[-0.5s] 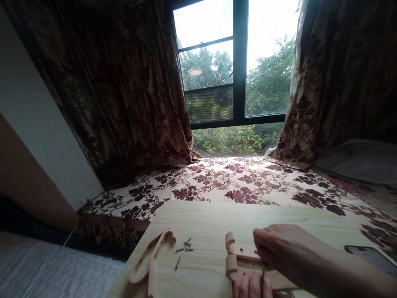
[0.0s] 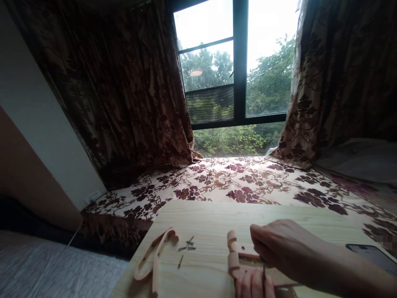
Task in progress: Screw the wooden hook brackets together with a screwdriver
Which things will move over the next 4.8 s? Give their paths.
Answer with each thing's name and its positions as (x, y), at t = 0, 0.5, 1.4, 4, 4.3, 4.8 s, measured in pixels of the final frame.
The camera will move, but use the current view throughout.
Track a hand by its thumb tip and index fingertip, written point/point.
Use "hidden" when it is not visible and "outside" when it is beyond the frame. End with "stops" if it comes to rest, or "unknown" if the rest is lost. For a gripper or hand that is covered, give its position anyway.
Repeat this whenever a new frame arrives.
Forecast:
black-handled screwdriver: (264, 263) (265, 262) (266, 260) (263, 244) (263, 242) (264, 251)
right hand: (263, 244)/(268, 255) (265, 245)/(272, 255) (270, 249)/(275, 257) (257, 236)/(257, 238) (258, 236)/(257, 237) (261, 236)/(266, 243)

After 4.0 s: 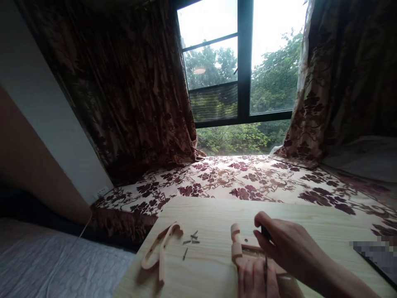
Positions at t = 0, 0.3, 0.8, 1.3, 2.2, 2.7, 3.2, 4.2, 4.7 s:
black-handled screwdriver: (265, 238) (265, 236) (266, 244) (268, 251) (267, 249) (270, 240) (271, 240) (264, 241) (265, 241)
left hand: (279, 278)/(270, 263) (282, 276)/(272, 260) (296, 296)/(273, 261) (266, 281)/(275, 264) outside/(276, 266) stops
right hand: (260, 230)/(260, 232) (260, 230)/(260, 231) (263, 230)/(269, 237) (266, 240)/(274, 252) (263, 234)/(272, 246) (267, 236)/(269, 235) (267, 235)/(269, 231) (264, 234)/(261, 236) (264, 233)/(261, 234)

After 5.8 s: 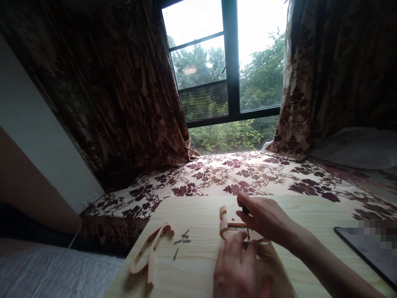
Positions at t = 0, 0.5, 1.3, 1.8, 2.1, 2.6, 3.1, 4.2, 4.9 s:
left hand: (261, 267)/(252, 238) (232, 238)/(232, 215) (228, 241)/(227, 218) unknown
right hand: (243, 210)/(242, 210) (243, 209)/(243, 209) (247, 209)/(252, 212) (248, 209)/(252, 213) (248, 210)/(252, 214) (246, 215)/(245, 211) (247, 210)/(250, 210) (245, 204)/(251, 210) (245, 207)/(252, 214)

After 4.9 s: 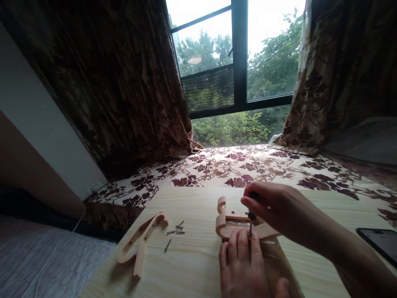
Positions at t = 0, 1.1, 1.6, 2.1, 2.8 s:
left hand: (288, 274)/(256, 233) (287, 272)/(254, 233) (240, 247)/(254, 234) (241, 247)/(254, 234) (272, 258)/(254, 234)

